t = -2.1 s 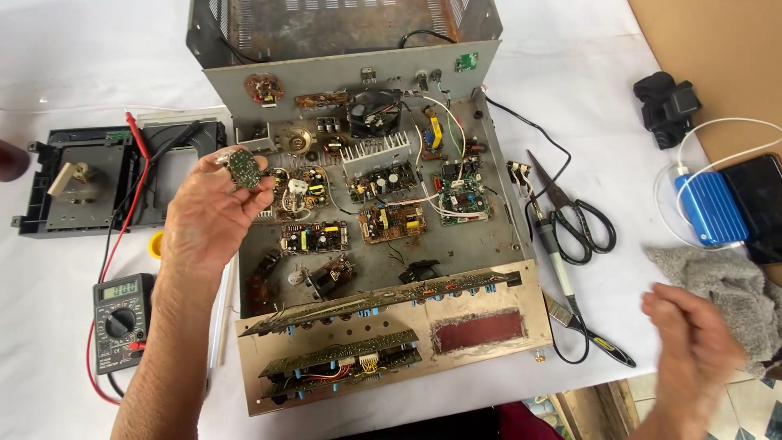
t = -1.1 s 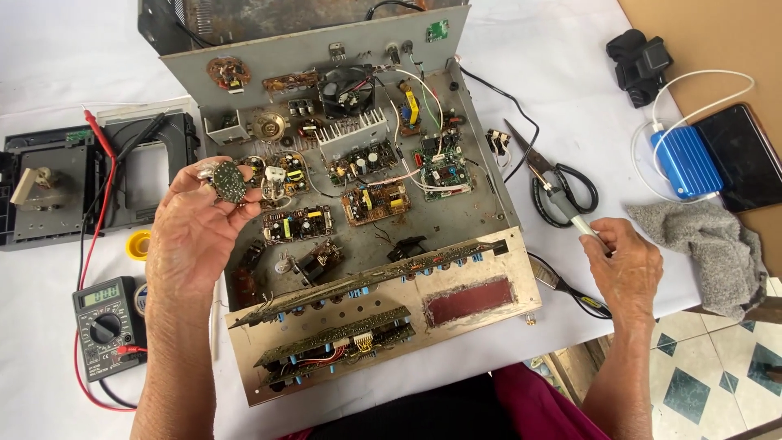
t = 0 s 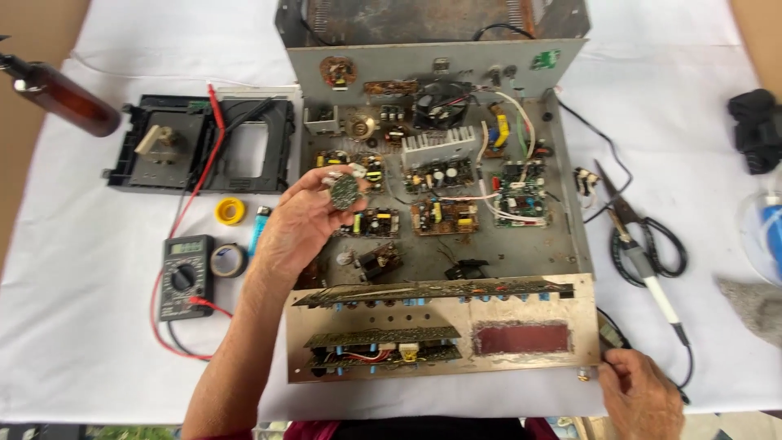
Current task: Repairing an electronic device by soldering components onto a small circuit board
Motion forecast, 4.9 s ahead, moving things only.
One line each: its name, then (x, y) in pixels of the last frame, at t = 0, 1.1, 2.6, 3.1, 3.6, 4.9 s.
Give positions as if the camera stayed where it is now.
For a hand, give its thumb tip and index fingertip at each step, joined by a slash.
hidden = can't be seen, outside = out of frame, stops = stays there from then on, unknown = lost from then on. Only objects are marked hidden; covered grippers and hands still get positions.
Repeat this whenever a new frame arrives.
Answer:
small round green circuit board: (345, 191) (343, 184) (358, 178) (357, 161) (354, 152) (412, 143)
soldering iron with grey and white handle: (643, 266) (643, 266) hidden hidden hidden (558, 180)
slim metal tweezers: (585, 370) (634, 343) (602, 350) (602, 350) hidden hidden
left hand: (329, 193)/(349, 172) (329, 188)/(346, 166) (341, 175)/(368, 161) (340, 157)/(366, 145) (337, 152)/(367, 135) (395, 141)/(421, 127)
right hand: (604, 369)/(610, 356) (641, 364)/(650, 360) unknown

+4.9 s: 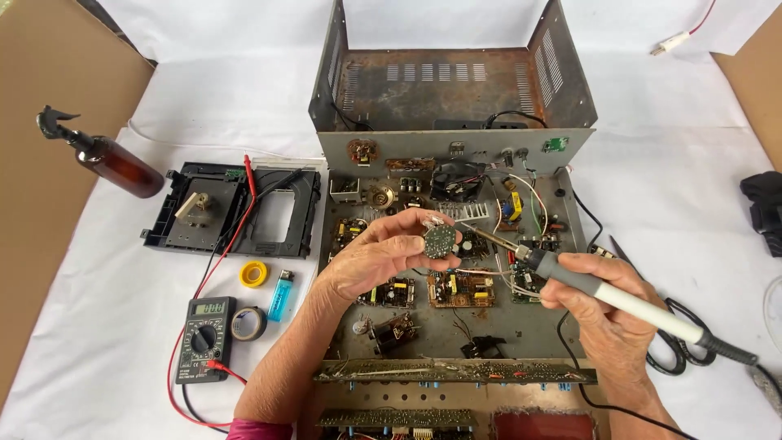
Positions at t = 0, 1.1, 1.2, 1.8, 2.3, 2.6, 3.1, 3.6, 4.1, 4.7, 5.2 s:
small round green circuit board: (439, 241) (434, 245) (433, 245) (438, 258) (439, 263) (443, 264) (444, 265) (442, 258) (442, 258) (444, 261) (445, 265)
soldering iron with grey and white handle: (580, 281) (561, 272) (558, 276) (565, 296) (566, 301) (570, 303) (575, 304) (577, 303) (574, 299) (568, 296) (567, 303)
left hand: (423, 240)/(447, 226) (424, 258)/(438, 234) (423, 258)/(439, 235) (431, 277)/(447, 246) (434, 283)/(454, 249) (434, 282)/(456, 250) (435, 282)/(456, 248) (434, 271)/(452, 253) stops
right hand: (556, 290)/(564, 258) (540, 278)/(533, 252) (530, 281)/(530, 254) (533, 299)/(535, 267) (542, 305)/(543, 274) (546, 304)/(544, 276) (553, 304)/(546, 278) (556, 302)/(551, 278) (551, 299)/(548, 274) (544, 299)/(541, 271) (541, 302)/(544, 272)

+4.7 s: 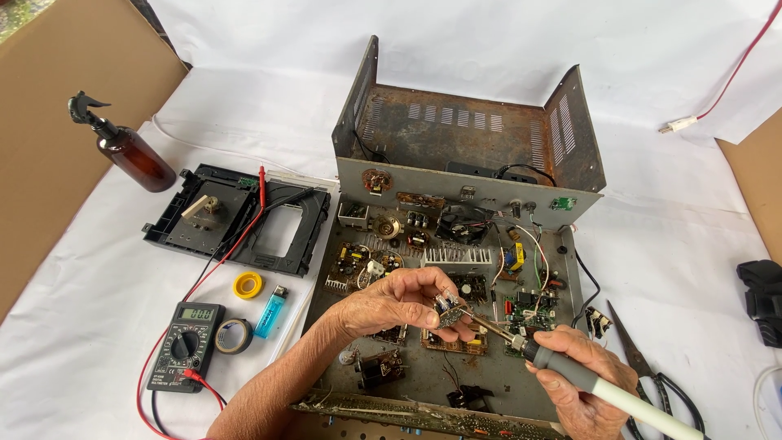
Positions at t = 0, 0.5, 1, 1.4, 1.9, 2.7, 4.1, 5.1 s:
small round green circuit board: (448, 312) (449, 316) (446, 311) (447, 310) (446, 309) (448, 307) (443, 305) (422, 359)
soldering iron with grey and white handle: (571, 370) (569, 377) (562, 382) (559, 381) (555, 379) (552, 367) (558, 370) (540, 406)
left hand: (437, 320)/(455, 307) (436, 319)/(456, 306) (434, 310)/(456, 298) (436, 310)/(455, 298) (435, 311)/(455, 297) (435, 310)/(449, 296) (429, 303)/(453, 292) (408, 345)/(426, 339)
right hand: (544, 368)/(543, 336) (541, 370)/(546, 339) (531, 372)/(540, 340) (528, 372)/(537, 340) (526, 371)/(535, 340) (520, 362)/(533, 329) (526, 363)/(533, 333) (512, 407)/(512, 367)

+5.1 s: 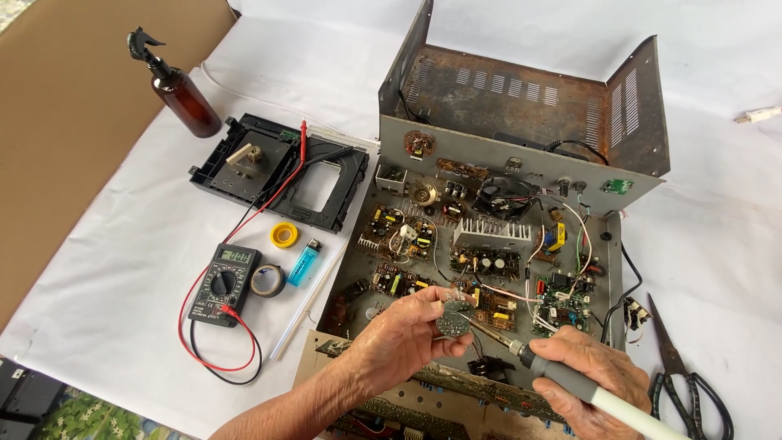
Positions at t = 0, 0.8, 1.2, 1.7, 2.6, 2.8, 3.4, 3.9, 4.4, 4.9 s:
soldering iron with grey and white handle: (571, 380) (555, 382) (556, 382) (557, 382) (555, 384) (556, 385) (553, 388) stops
left hand: (442, 303)/(459, 301) (434, 318)/(447, 297) (432, 319)/(445, 300) (432, 321)/(437, 306) (429, 317)/(449, 297) stops
right hand: (540, 378)/(545, 339) (520, 382)/(524, 344) (525, 383)/(529, 345) (528, 381)/(531, 345) (522, 385)/(526, 348) (524, 385)/(527, 348) (520, 387)/(523, 351) stops

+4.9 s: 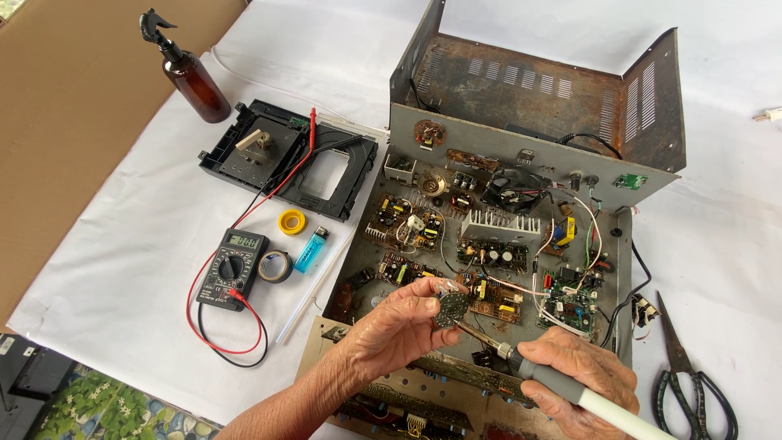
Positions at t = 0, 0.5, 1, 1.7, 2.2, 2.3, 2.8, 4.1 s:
right hand: (524, 381)/(529, 345) (516, 395)/(517, 355) (520, 395)/(518, 356) (521, 398)/(518, 358) (519, 400)/(517, 356) (520, 401)/(517, 357) (519, 399)/(517, 357) (521, 382)/(524, 348)

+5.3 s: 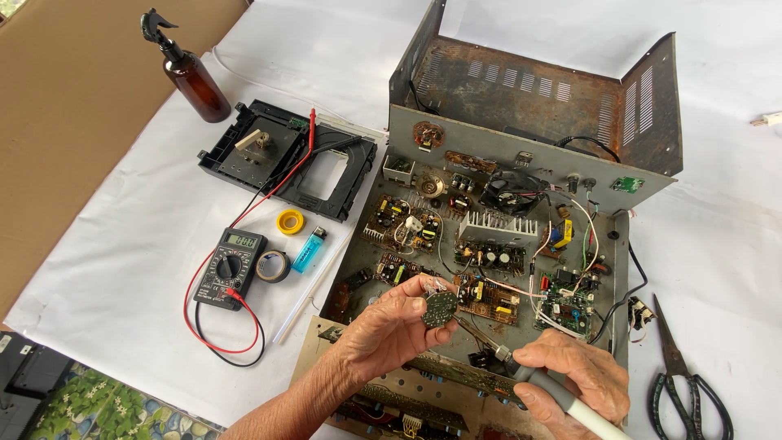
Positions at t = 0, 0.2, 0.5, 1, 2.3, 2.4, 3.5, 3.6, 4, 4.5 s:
soldering iron with grey and white handle: (551, 389) (549, 390) (548, 390) (550, 392) (551, 391) (553, 392) (572, 402) (563, 402) (563, 391) (564, 395)
left hand: (426, 306)/(444, 290) (427, 307)/(448, 290) (426, 306)/(447, 289) (426, 307)/(442, 290) (427, 311)/(442, 291) (430, 314)/(445, 292) (448, 328)/(452, 299) (449, 329)/(454, 299) (451, 329)/(458, 301) (449, 321)/(454, 287)
right hand: (518, 382)/(520, 351) (515, 383)/(518, 350) (513, 382)/(515, 351) (514, 382)/(519, 352) (519, 383)/(519, 353) (520, 383)/(520, 352) (532, 388)/(536, 361) (528, 391)/(531, 363) (532, 377)/(536, 351) (529, 381)/(535, 353)

